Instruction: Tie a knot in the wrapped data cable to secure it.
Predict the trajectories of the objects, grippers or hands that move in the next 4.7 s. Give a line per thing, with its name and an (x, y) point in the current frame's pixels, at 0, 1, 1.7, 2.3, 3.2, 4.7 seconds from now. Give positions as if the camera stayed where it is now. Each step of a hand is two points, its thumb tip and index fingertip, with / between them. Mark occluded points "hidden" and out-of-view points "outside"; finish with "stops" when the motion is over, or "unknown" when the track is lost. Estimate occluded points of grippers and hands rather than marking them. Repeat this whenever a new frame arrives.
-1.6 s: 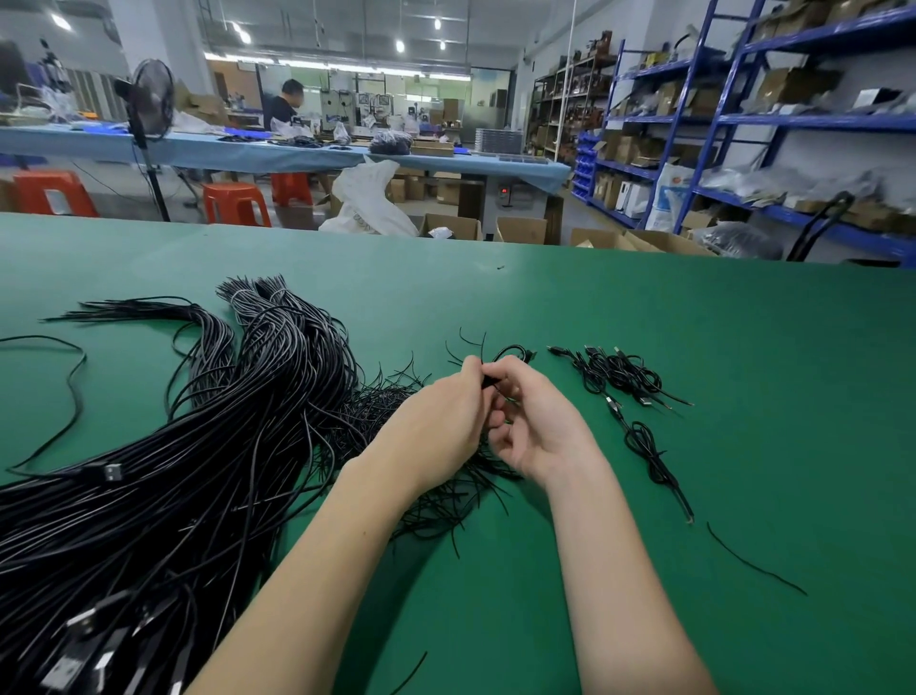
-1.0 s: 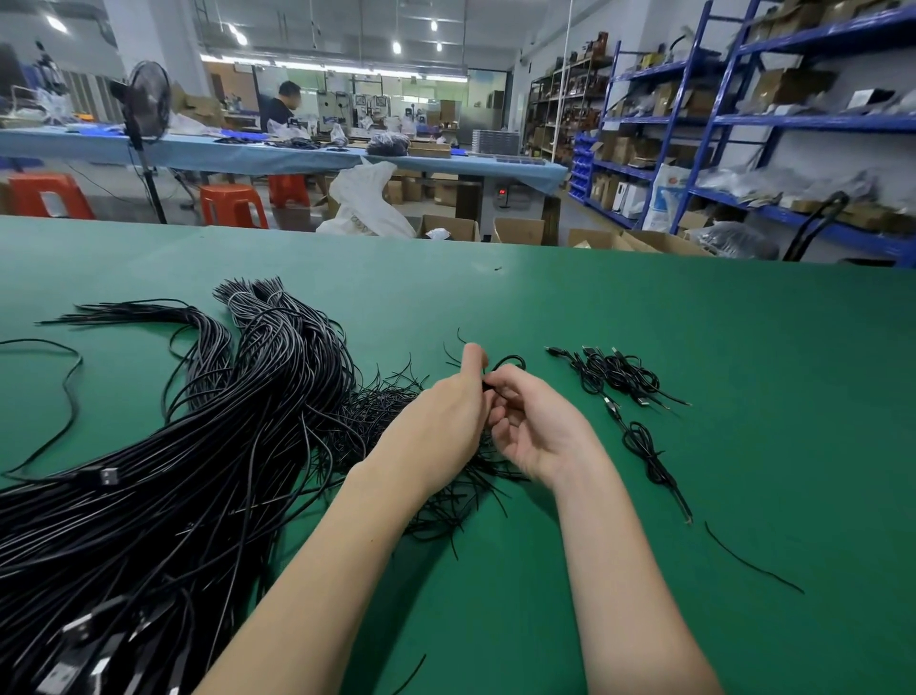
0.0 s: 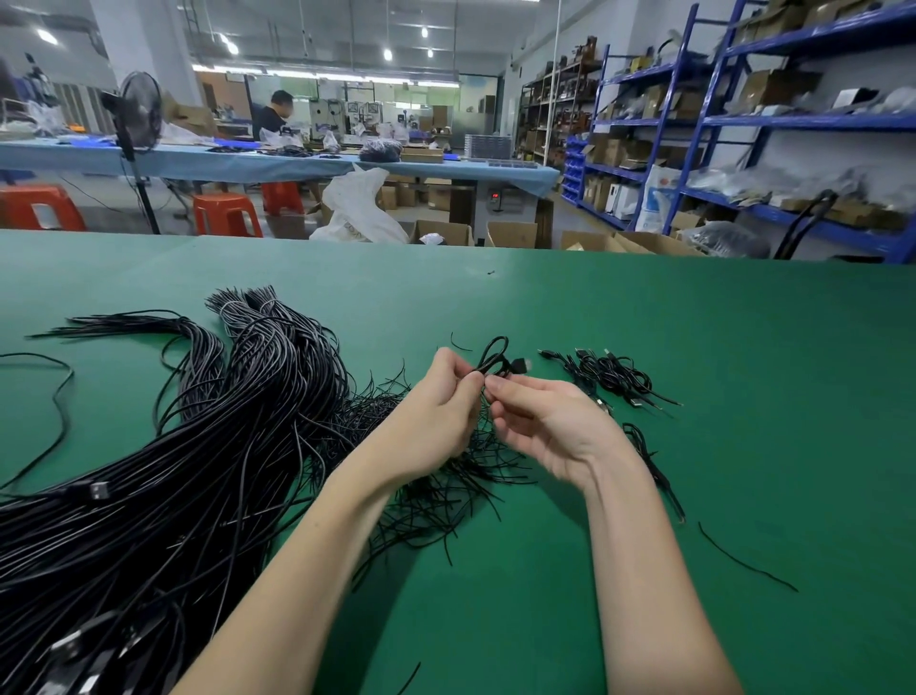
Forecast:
left hand: (477, 370)/(469, 388) (467, 374)/(458, 391) (490, 382)/(474, 410) (486, 382)/(478, 411) (480, 368)/(491, 399) (478, 371)/(484, 388)
right hand: (479, 387)/(482, 387) (476, 398)/(476, 405) (487, 404)/(497, 412) (491, 382)/(489, 376) (498, 383)/(482, 378) (484, 364)/(485, 375)

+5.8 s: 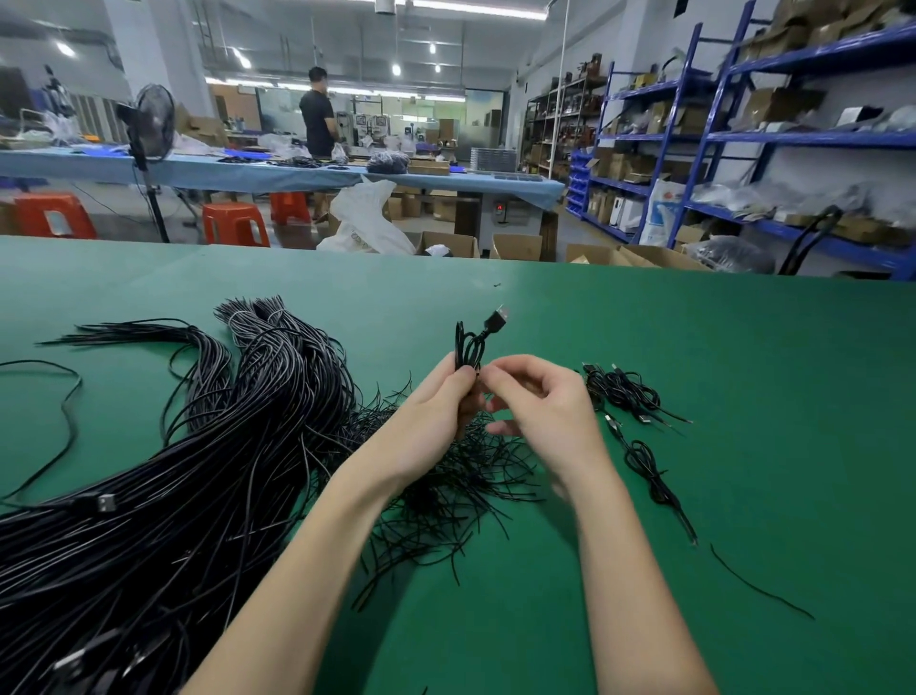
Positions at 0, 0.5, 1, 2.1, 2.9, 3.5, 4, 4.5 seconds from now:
coiled black USB cable: (467, 358) (470, 361) (467, 362) (492, 363) (495, 358) (504, 379) (499, 379) (476, 370)
left hand: (469, 365)/(490, 387) (475, 367)/(478, 393) (472, 371)/(468, 394) (488, 382)/(484, 372) (495, 375)/(490, 368) (502, 393)/(500, 375) (497, 395)/(494, 380) (478, 377)/(467, 380)
right hand: (482, 372)/(480, 376) (490, 377)/(484, 377) (486, 380)/(480, 379) (494, 379)/(488, 380) (497, 385)/(490, 384) (514, 400)/(494, 400) (496, 404)/(483, 399) (480, 391)/(483, 401)

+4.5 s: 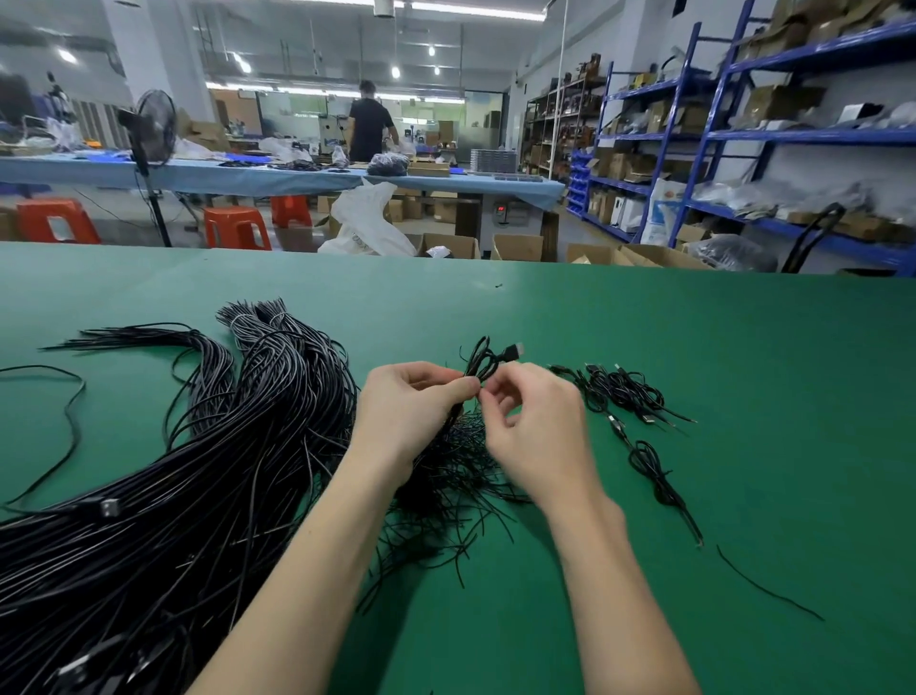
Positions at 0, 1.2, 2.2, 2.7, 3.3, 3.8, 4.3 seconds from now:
coiled black USB cable: (478, 371) (483, 370) (479, 371) (471, 388) (471, 380) (462, 398) (450, 375)
left hand: (480, 378)/(469, 381) (481, 383)/(473, 380) (471, 362)/(478, 369) (470, 378)/(461, 387) (469, 387)/(479, 373) (460, 398)/(463, 391) (446, 381)/(449, 370)
right hand: (482, 392)/(485, 402) (478, 389)/(479, 387) (488, 376)/(480, 394) (479, 399)/(490, 408) (484, 385)/(469, 411) (455, 417)/(463, 419) (470, 375)/(449, 405)

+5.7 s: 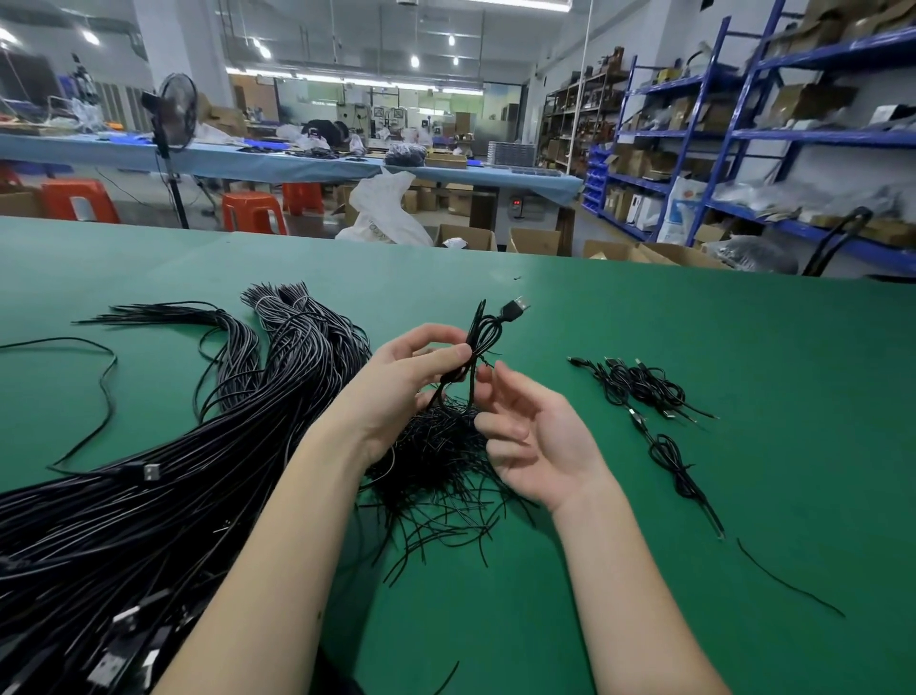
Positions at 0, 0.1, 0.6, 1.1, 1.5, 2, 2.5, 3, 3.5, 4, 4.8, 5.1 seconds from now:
coiled black USB cable: (474, 351) (485, 354) (544, 351) (528, 382) (518, 372) (536, 354) (497, 364) (535, 372) (579, 380) (528, 398) (553, 393) (580, 388)
left hand: (469, 353)/(472, 344) (476, 354)/(477, 346) (490, 357)/(490, 347) (490, 389)/(487, 387) (485, 382)/(484, 375) (492, 374)/(488, 366) (472, 380)/(469, 369) (497, 379)/(499, 372) (527, 424)/(523, 422) (488, 378)/(497, 386) (478, 389)/(461, 378) (481, 417)/(471, 397)
right hand: (491, 367)/(478, 375) (492, 367)/(480, 376) (499, 370)/(493, 383) (492, 407)/(504, 422) (508, 381)/(496, 395) (502, 378)/(489, 382) (488, 383)/(485, 385) (501, 390)/(508, 374) (549, 389)/(551, 383) (519, 403)/(512, 407) (527, 406)/(539, 391) (564, 400)/(566, 390)

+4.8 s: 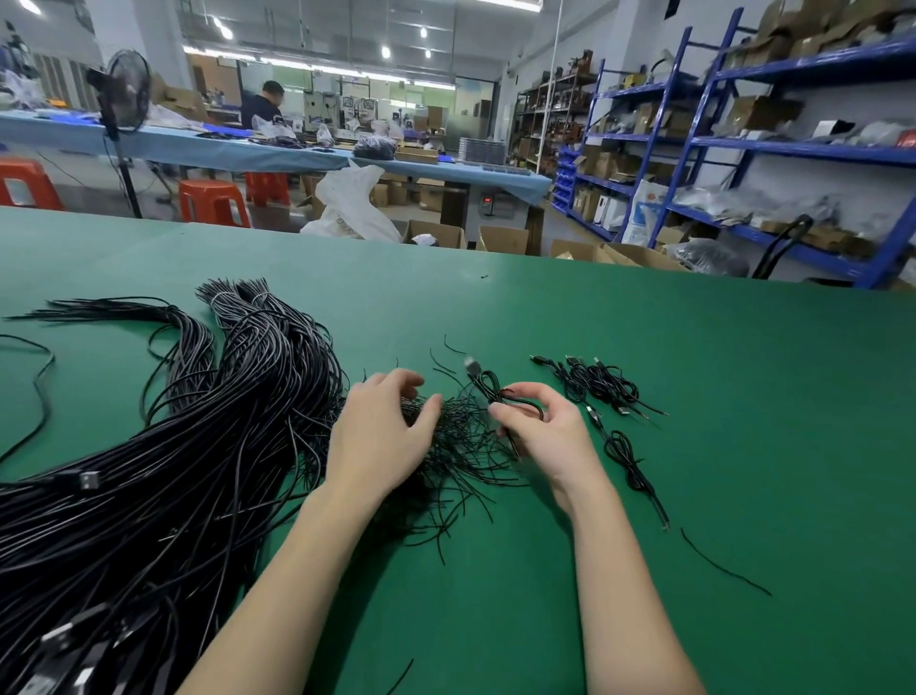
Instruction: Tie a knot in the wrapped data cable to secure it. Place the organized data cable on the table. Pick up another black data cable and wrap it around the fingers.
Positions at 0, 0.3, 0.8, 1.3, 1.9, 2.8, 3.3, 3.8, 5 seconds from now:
coiled black USB cable: (499, 397) (529, 391) (542, 371) (547, 382) stops
long black USB cable: hidden hidden hidden hidden hidden hidden (394, 392) (506, 373) (529, 372)
left hand: (439, 388)/(423, 377) (443, 417)/(434, 396) (449, 423)/(440, 409) (451, 426)/(441, 416) (422, 392)/(424, 389) (339, 391)/(353, 386) (401, 376)/(396, 362) (382, 378)/(392, 352) (442, 424)/(458, 417)
right hand: (487, 405)/(499, 390) (524, 399)/(526, 389) (529, 393)/(550, 378) (502, 387)/(514, 362) (451, 409)/(445, 398) (409, 408)/(394, 421) (385, 401)/(382, 410) (507, 399)/(513, 404) (541, 370)/(535, 366)

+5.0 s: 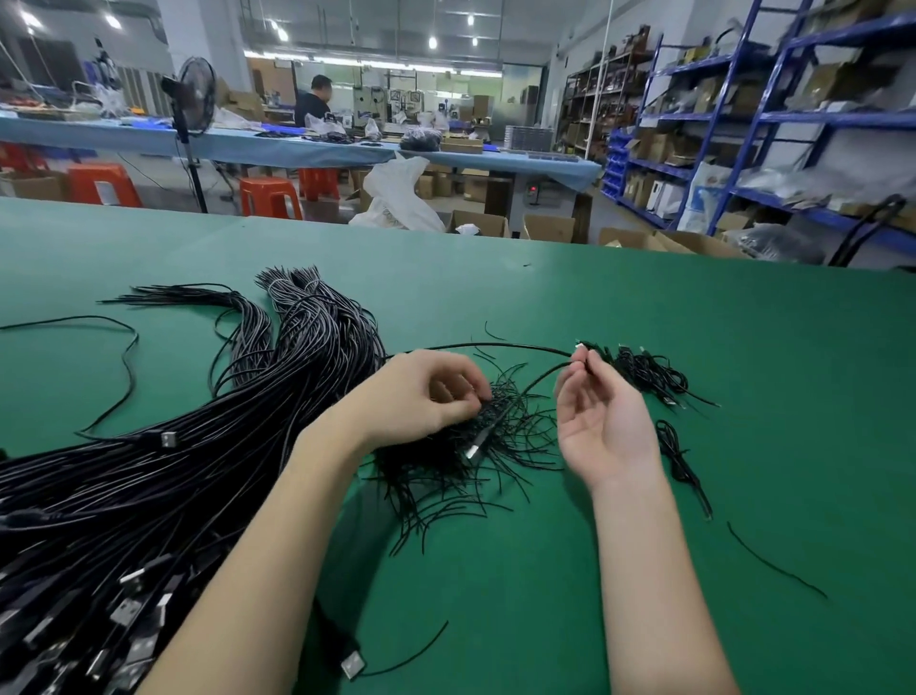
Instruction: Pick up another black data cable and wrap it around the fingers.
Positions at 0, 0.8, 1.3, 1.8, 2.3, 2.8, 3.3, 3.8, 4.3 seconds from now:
long black USB cable: (567, 355) (511, 390) (484, 406) (456, 426) (454, 415) (460, 416) (448, 458) (508, 388) (480, 375)
left hand: (478, 404)/(494, 398) (451, 296)/(496, 313) (479, 310)/(537, 337) (453, 294)/(531, 323) (449, 286)/(538, 316) (458, 285)/(549, 316) (539, 383)/(558, 506) (509, 355)/(548, 425) (483, 316)/(501, 338)
right hand: (579, 354)/(573, 350) (542, 344)/(545, 385) (460, 410)/(462, 438) (455, 426)/(447, 452) (469, 472)/(480, 498) (458, 446)/(478, 496) (506, 434)/(509, 440) (526, 357)/(522, 339) (495, 385)/(477, 394)

